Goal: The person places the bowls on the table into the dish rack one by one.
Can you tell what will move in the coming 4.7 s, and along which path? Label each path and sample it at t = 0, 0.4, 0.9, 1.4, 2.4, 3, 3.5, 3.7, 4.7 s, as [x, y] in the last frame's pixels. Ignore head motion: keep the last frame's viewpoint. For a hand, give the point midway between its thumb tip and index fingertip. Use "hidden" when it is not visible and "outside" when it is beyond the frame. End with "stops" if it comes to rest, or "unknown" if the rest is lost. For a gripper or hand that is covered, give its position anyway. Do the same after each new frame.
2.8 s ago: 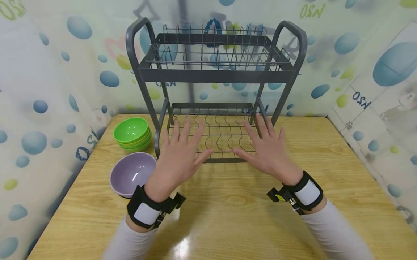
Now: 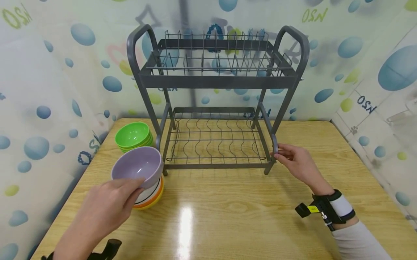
purple bowl: [137, 167] [175, 155] [230, 175] [232, 174] [240, 144] [230, 119] [232, 110] [237, 110] [243, 114]
left hand: [144, 189] [175, 179] [220, 193] [226, 195] [203, 158] [198, 164] stops
right hand: [271, 150] [275, 147] [245, 181] [243, 194] [248, 157] [230, 121] [235, 105] [238, 104] [243, 112]

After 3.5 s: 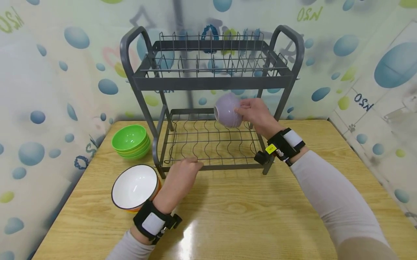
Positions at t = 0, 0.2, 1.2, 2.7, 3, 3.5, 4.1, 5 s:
purple bowl: [228, 110] [233, 110] [240, 115] stops
left hand: [194, 167] [194, 168] [193, 168] [194, 168] [194, 167] [195, 167] [192, 170] [147, 198]
right hand: [232, 105] [235, 104] [240, 112] [245, 105] [236, 113] [236, 162] [240, 166] [240, 167]

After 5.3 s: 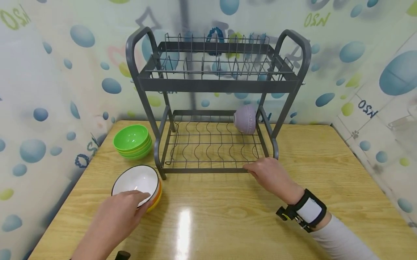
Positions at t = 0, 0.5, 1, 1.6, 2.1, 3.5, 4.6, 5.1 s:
white bowl with dark rim: [136, 184] [136, 184] [136, 184] [145, 172] [200, 172] [230, 165] [217, 111] [217, 108]
left hand: [147, 204] [145, 207] [141, 203] [144, 194] [192, 190] [219, 181] [196, 170] [195, 170]
right hand: [242, 171] [242, 170] [242, 171] [242, 170] [242, 170] [242, 183] [222, 114] [221, 104]

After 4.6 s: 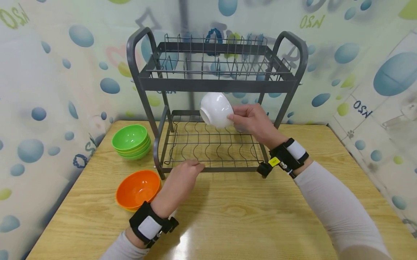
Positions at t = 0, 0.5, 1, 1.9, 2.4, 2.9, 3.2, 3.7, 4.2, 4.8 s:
white bowl with dark rim: [216, 110] [216, 108] [219, 113] [221, 118] stops
right hand: [221, 113] [220, 104] [222, 109] [221, 114] [220, 115] [221, 116] [220, 116] [226, 122] [232, 153] [237, 171]

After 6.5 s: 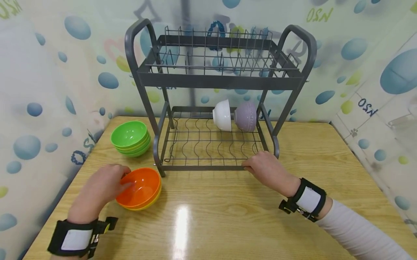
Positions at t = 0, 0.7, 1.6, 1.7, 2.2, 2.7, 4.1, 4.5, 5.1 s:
orange bowl: [139, 187] [138, 187] [142, 178] [147, 179] [171, 181] [182, 183] [198, 143] [191, 118] [192, 102]
left hand: [129, 183] [125, 174] [129, 162] [134, 163] [161, 163] [174, 166] [181, 162] [185, 169] [181, 167]
right hand: [240, 170] [240, 169] [241, 169] [240, 169] [238, 170] [207, 189] [210, 157] [198, 121] [197, 98]

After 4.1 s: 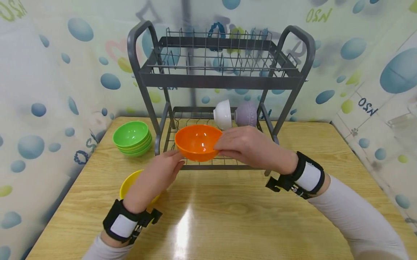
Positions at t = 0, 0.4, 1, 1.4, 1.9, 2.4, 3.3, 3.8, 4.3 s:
orange bowl: [199, 142] [191, 117] [193, 102] [198, 106] [200, 114] stops
right hand: [211, 156] [199, 120] [198, 98] [202, 104] [202, 112] [202, 113] [198, 116] [198, 118] [198, 119]

